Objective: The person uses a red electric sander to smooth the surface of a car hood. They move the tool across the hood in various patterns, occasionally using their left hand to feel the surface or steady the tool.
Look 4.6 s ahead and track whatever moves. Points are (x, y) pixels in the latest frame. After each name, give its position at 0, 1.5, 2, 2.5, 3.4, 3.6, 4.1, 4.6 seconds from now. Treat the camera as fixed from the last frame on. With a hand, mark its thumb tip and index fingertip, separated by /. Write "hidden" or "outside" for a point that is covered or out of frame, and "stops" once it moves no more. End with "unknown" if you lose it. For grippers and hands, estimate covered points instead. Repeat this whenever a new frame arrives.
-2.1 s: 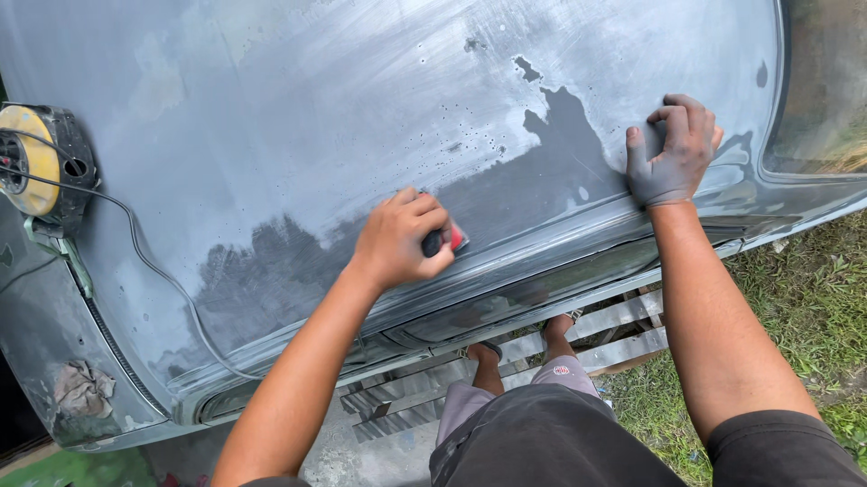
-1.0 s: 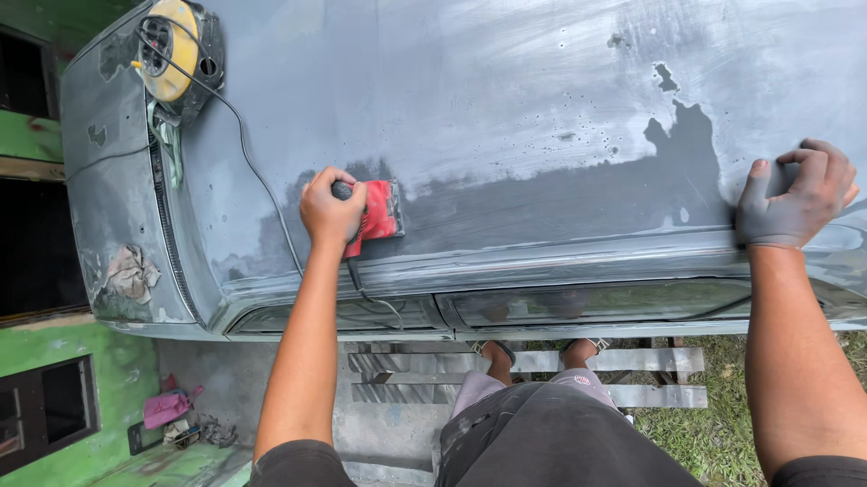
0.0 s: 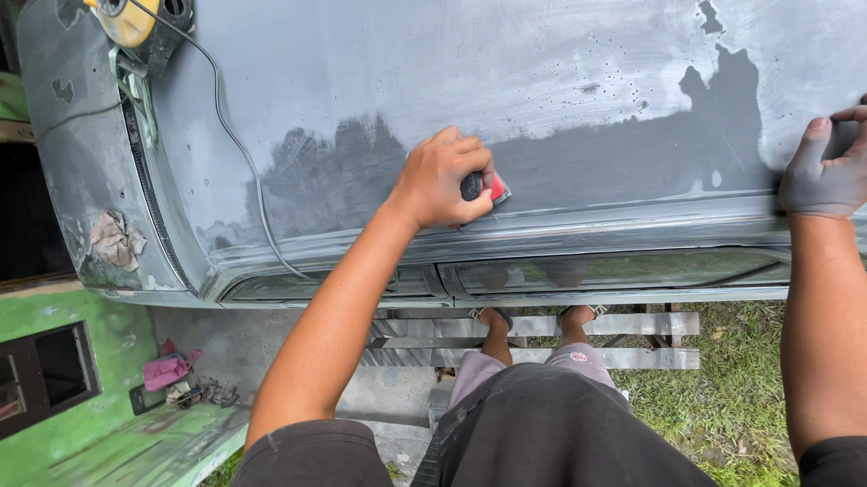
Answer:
red and black electric sander: (481, 187) (435, 175) (413, 163) (564, 181) (343, 183) (365, 179) (662, 120) (697, 102)
left hand: (486, 191)/(481, 188) (433, 167)/(425, 162) (409, 140)/(402, 143) (646, 182)/(643, 173) (380, 126)/(382, 125) (405, 129)/(412, 130) (706, 69)/(702, 69) (763, 41)/(775, 20)
right hand: (821, 120)/(834, 115) (817, 121)/(837, 116) (819, 117)/(841, 112) (835, 111)/(851, 110) (266, 181)/(276, 152) (327, 170)/(340, 146) (699, 53)/(697, 39) (784, 18)/(760, 6)

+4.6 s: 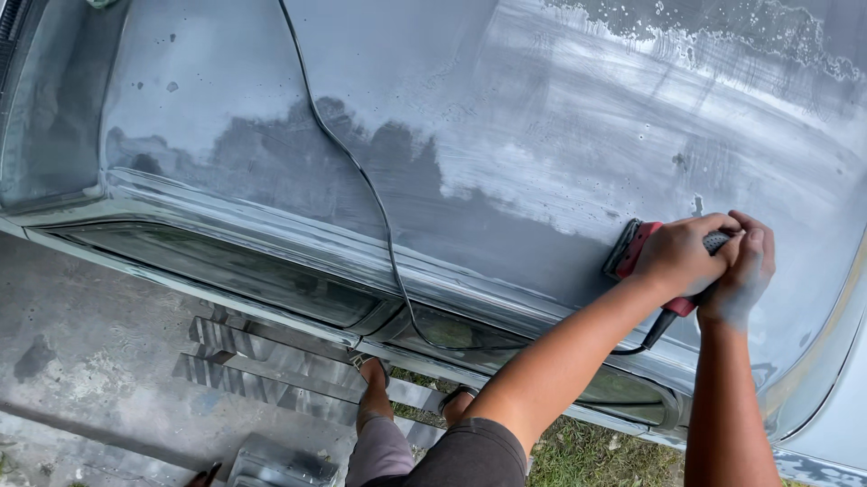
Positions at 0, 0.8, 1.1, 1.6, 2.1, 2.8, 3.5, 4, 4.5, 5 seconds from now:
red and black electric sander: (673, 260) (404, 169) (559, 205) (721, 284) (532, 186) (543, 201) (701, 267) (429, 183) (535, 206) (737, 296)
left hand: (738, 241)/(738, 231) (404, 113)/(412, 118) (582, 154)/(585, 164) (780, 265)/(788, 258) (551, 152)/(559, 140) (556, 145)/(568, 155) (746, 245)/(750, 236) (434, 126)/(443, 126) (557, 151)/(561, 152) (798, 273)/(795, 267)
right hand: (755, 234)/(733, 218) (394, 100)/(392, 112) (583, 146)/(567, 152) (781, 254)/(748, 251) (548, 129)/(540, 139) (558, 141)/(551, 147) (770, 227)/(731, 230) (441, 112)/(430, 127) (569, 141)/(549, 146) (802, 256)/(762, 254)

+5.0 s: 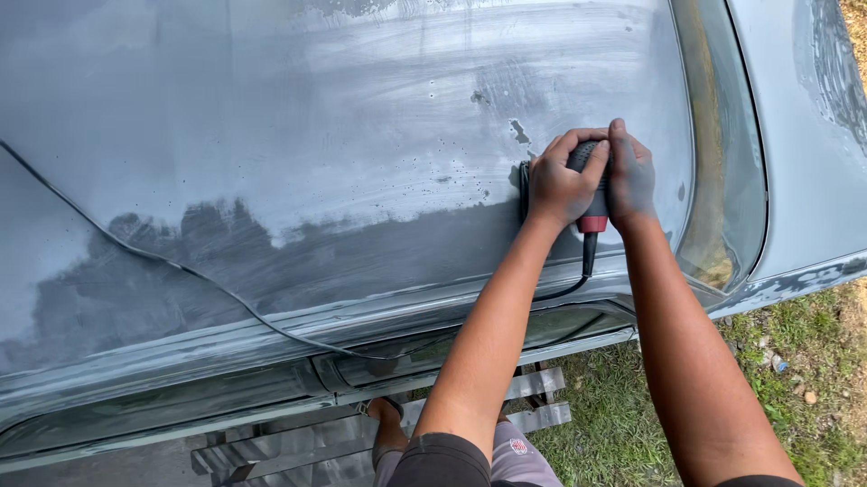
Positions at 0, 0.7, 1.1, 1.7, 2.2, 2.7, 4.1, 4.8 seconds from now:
red and black electric sander: (583, 187) (292, 221) (263, 232) (567, 176) (407, 182) (246, 236) (256, 231) (469, 181)
left hand: (606, 142)/(604, 138) (263, 172)/(270, 165) (253, 160)/(264, 170) (588, 128)/(584, 128) (383, 137)/(387, 134) (244, 170)/(253, 178) (225, 167)/(243, 173) (481, 109)/(489, 117)
right hand: (615, 122)/(589, 136) (276, 150)/(275, 167) (260, 157)/(251, 176) (593, 118)/(580, 132) (419, 118)/(419, 133) (253, 165)/(241, 178) (236, 160)/(241, 181) (493, 117)/(478, 129)

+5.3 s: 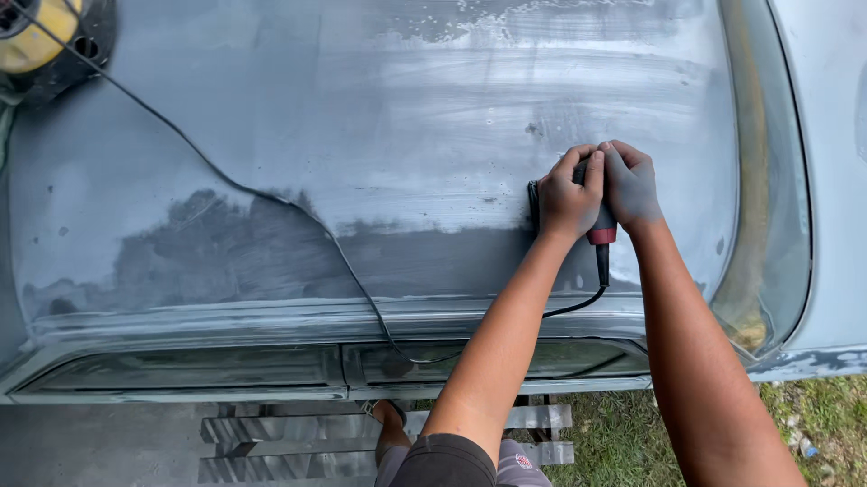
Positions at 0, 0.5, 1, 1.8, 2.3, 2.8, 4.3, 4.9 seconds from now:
red and black electric sander: (589, 206) (363, 211) (320, 220) (611, 219) (406, 212) (323, 226) (306, 226) (420, 233)
left hand: (596, 153)/(599, 153) (343, 154)/(356, 153) (326, 150)/(336, 162) (626, 163)/(630, 169) (378, 156)/(393, 160) (338, 152)/(347, 161) (273, 164)/(275, 161) (418, 163)/(416, 155)
right hand: (604, 147)/(595, 166) (365, 145)/(362, 162) (324, 157)/(323, 172) (638, 162)/(621, 175) (405, 146)/(404, 165) (335, 162)/(334, 179) (294, 164)/(304, 184) (433, 168)/(433, 189)

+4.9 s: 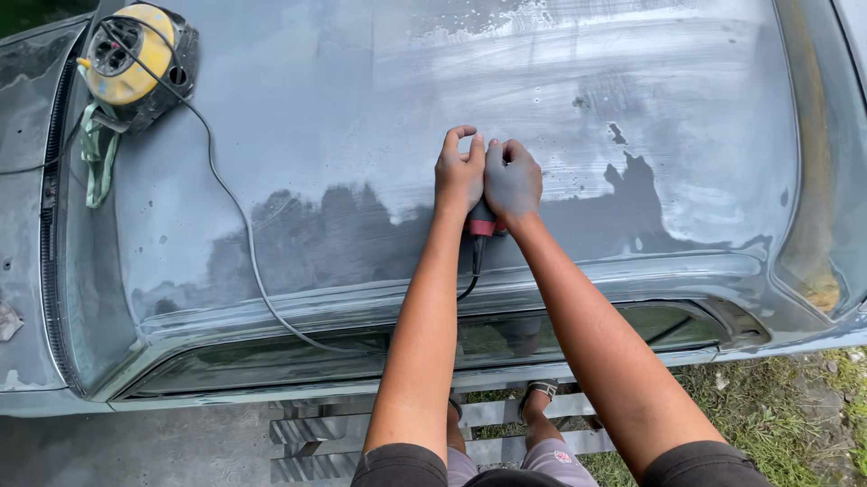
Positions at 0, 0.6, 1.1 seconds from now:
red and black electric sander: (484, 207) (631, 214) (619, 174)
left hand: (479, 139)/(474, 133) (655, 169)/(647, 147) (629, 132)/(639, 127)
right hand: (493, 142)/(492, 164) (635, 160)/(623, 172) (617, 116)/(623, 135)

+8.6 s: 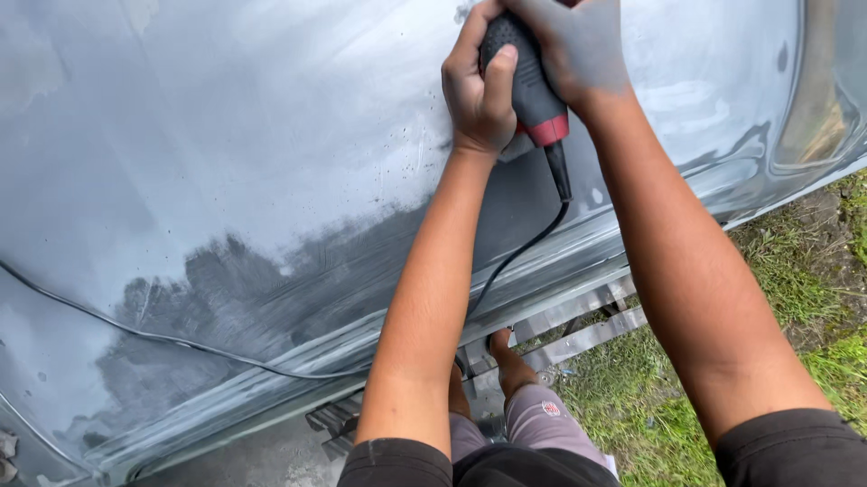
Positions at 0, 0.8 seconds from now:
red and black electric sander: (526, 81) (551, 70)
left hand: (505, 54)/(514, 10) (541, 34)/outside

